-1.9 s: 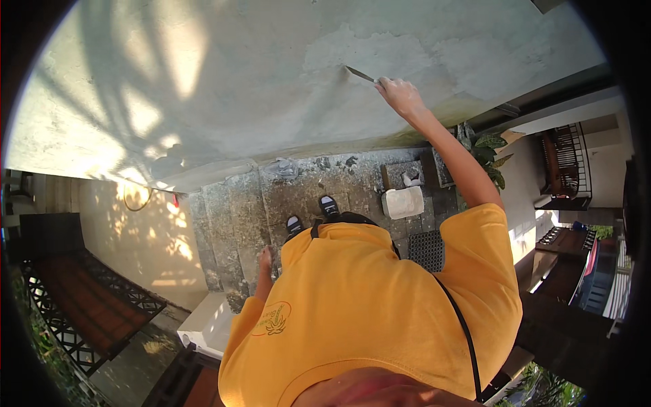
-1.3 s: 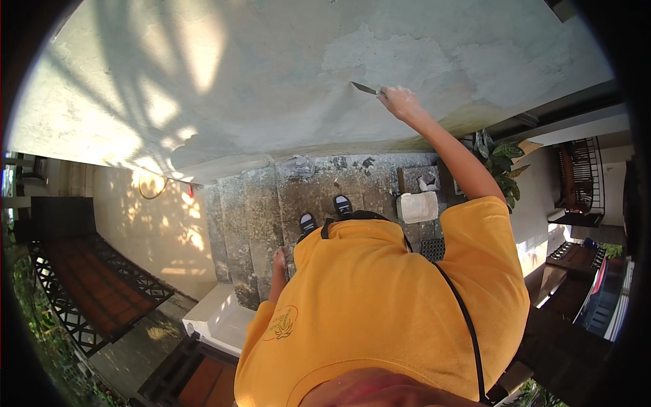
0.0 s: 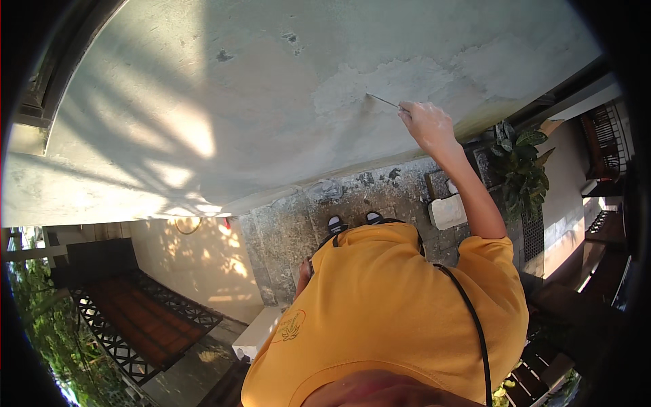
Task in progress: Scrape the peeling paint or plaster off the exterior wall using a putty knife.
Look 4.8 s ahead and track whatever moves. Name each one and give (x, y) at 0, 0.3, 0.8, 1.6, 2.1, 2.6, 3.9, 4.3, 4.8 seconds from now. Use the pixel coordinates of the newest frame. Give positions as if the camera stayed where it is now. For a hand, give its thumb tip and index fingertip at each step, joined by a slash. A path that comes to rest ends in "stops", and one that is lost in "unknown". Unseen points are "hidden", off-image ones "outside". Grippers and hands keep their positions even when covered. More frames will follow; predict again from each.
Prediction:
metal putty knife: (394, 105) (384, 111) (380, 115) (383, 119) (380, 119) (384, 144) (382, 107) (382, 105) (414, 239)
left hand: (300, 248)/(304, 247) (291, 247)/(295, 245) (283, 234)/(288, 235) (290, 241)/(294, 242) (292, 236)/(297, 236) (303, 245)/(308, 245) (327, 263)/(330, 262) (308, 249)/(313, 249) (299, 226)/(302, 226)
right hand: (399, 113)/(402, 109) (388, 116)/(393, 114) (384, 120)/(389, 120) (389, 121)/(396, 123) (383, 122)/(390, 124) (393, 145)/(396, 146) (394, 111)/(391, 105) (391, 115)/(390, 109) (425, 242)/(427, 246)

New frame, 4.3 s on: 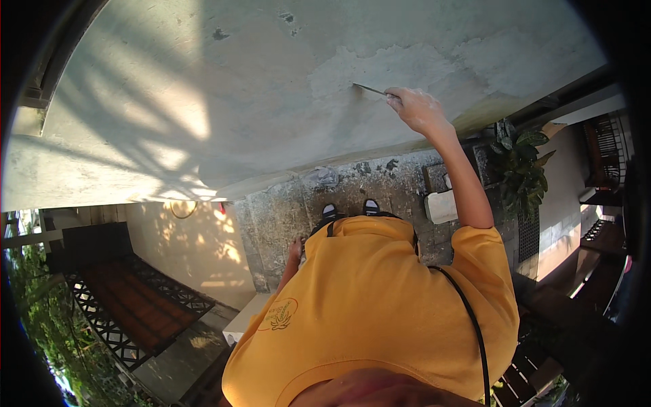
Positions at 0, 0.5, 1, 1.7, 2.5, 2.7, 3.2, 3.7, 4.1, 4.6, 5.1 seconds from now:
metal putty knife: (381, 93) (409, 232) (419, 219) (430, 202) (407, 208) (396, 210) (393, 104) (376, 97) (388, 91) (390, 97) (387, 98)
left hand: (302, 237)/(306, 237) (293, 213)/(297, 213) (238, 133)/(251, 137) (287, 96)/(278, 86) (322, 271)/(322, 271) (319, 276)/(320, 274) (314, 267)/(317, 267) (325, 262)/(327, 260) (315, 245)/(319, 244) (319, 255)/(321, 253) (311, 250)/(316, 250)
right hand: (390, 102)/(390, 97) (420, 235)/(422, 239) (422, 228)/(421, 231) (429, 205)/(427, 209) (405, 218)/(408, 214) (391, 217)/(393, 207) (400, 111)/(402, 105) (387, 97)/(391, 93) (394, 96)/(397, 93) stops

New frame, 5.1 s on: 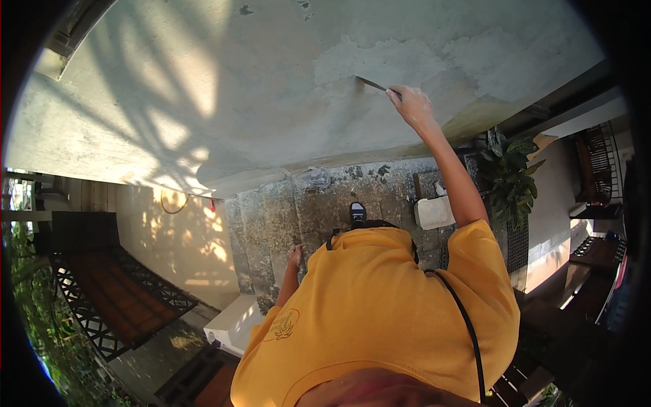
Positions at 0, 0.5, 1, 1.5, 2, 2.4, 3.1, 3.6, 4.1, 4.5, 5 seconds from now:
metal putty knife: (384, 89) (379, 90) (382, 82) (377, 87) (382, 91) (385, 114) (362, 100) (355, 143) (409, 155) (427, 167) (420, 155)
left hand: (299, 243)/(304, 243) (304, 247)/(306, 247) (304, 246)/(306, 246) (298, 224)/(303, 225) (287, 199)/(289, 200) (276, 175)/(278, 178) (278, 162)/(280, 166) (303, 145)/(308, 149) (377, 104)/(399, 92) (383, 108)/(402, 92) (381, 87)/(400, 67)
right hand: (390, 90)/(394, 89) (385, 90)/(389, 88) (388, 83)/(392, 84) (383, 91)/(386, 92) (388, 95)/(393, 97) (384, 125)/(391, 124) (349, 102)/(349, 106) (353, 155)/(359, 154) (405, 163)/(408, 166) (424, 175)/(425, 177) (421, 164)/(423, 166)

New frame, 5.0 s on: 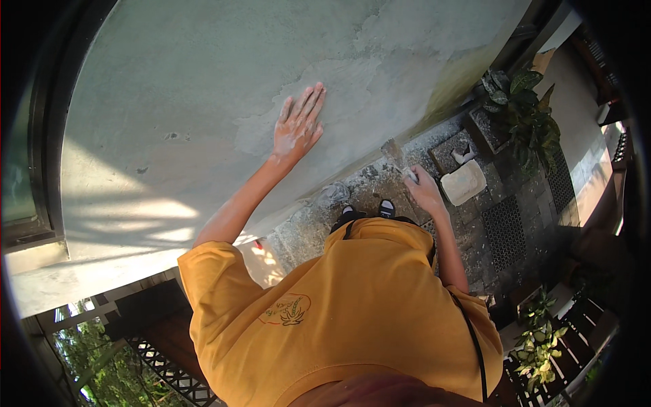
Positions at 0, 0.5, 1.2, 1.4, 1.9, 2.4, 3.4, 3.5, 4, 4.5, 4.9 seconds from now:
metal putty knife: (402, 166) (395, 166) (399, 169) (397, 167) (385, 170) (335, 144) (326, 139) (327, 136) (331, 135) (325, 138) (314, 141)
left hand: (320, 125)/(325, 94) (317, 119)/(329, 93) (310, 127)/(325, 102) (306, 142)/(322, 118) (301, 168)/(312, 149) (291, 234)/(291, 227) unknown
right hand: (406, 178)/(411, 175) (399, 179)/(404, 175) (405, 185)/(409, 179) (402, 185)/(405, 179) (385, 187)/(388, 178) (348, 158)/(351, 145) (339, 148)/(344, 136) (339, 147)/(344, 135) (341, 147)/(345, 135) (338, 148)/(341, 137) (329, 149)/(331, 137)

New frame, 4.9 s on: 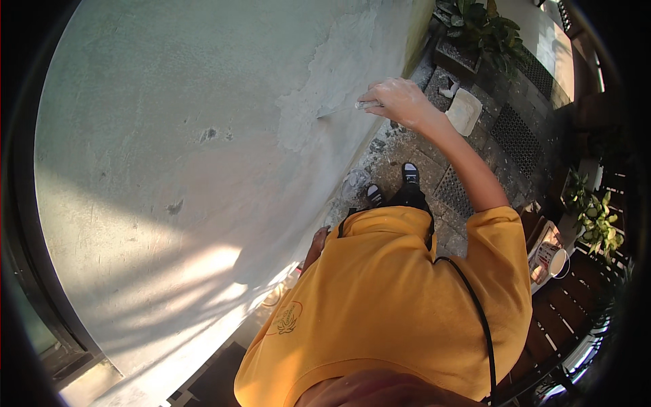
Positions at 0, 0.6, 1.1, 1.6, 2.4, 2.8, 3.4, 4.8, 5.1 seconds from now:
metal putty knife: (353, 107) (359, 96) (358, 99) (353, 99) (353, 88) (354, 101) (363, 90) (369, 89) (361, 93)
left hand: (319, 230)/(322, 228) (324, 233)/(326, 231) (324, 232)/(325, 229) (340, 228)/(343, 228) (402, 231)/(403, 228) (406, 233)/(407, 231) (402, 238)/(405, 234) (399, 234)/(401, 230) (404, 231)/(404, 229)
right hand: (373, 106)/(369, 96) (376, 100)/(373, 90) (374, 106)/(372, 95) (370, 101)/(365, 93) (369, 90)/(364, 80) (366, 99)/(359, 88) (373, 93)/(367, 82) stops

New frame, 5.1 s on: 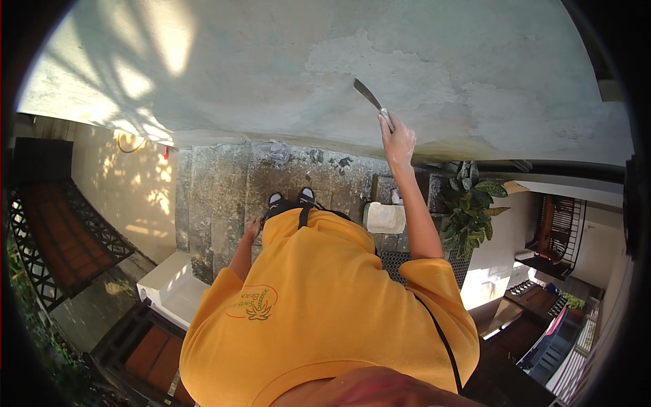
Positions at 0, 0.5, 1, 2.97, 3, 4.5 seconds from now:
left hand: (259, 216)/(260, 216) (260, 215)/(263, 215) (262, 218)/(265, 219) (258, 221)/(258, 221) (258, 222)/(258, 221) (238, 225)/(241, 226)

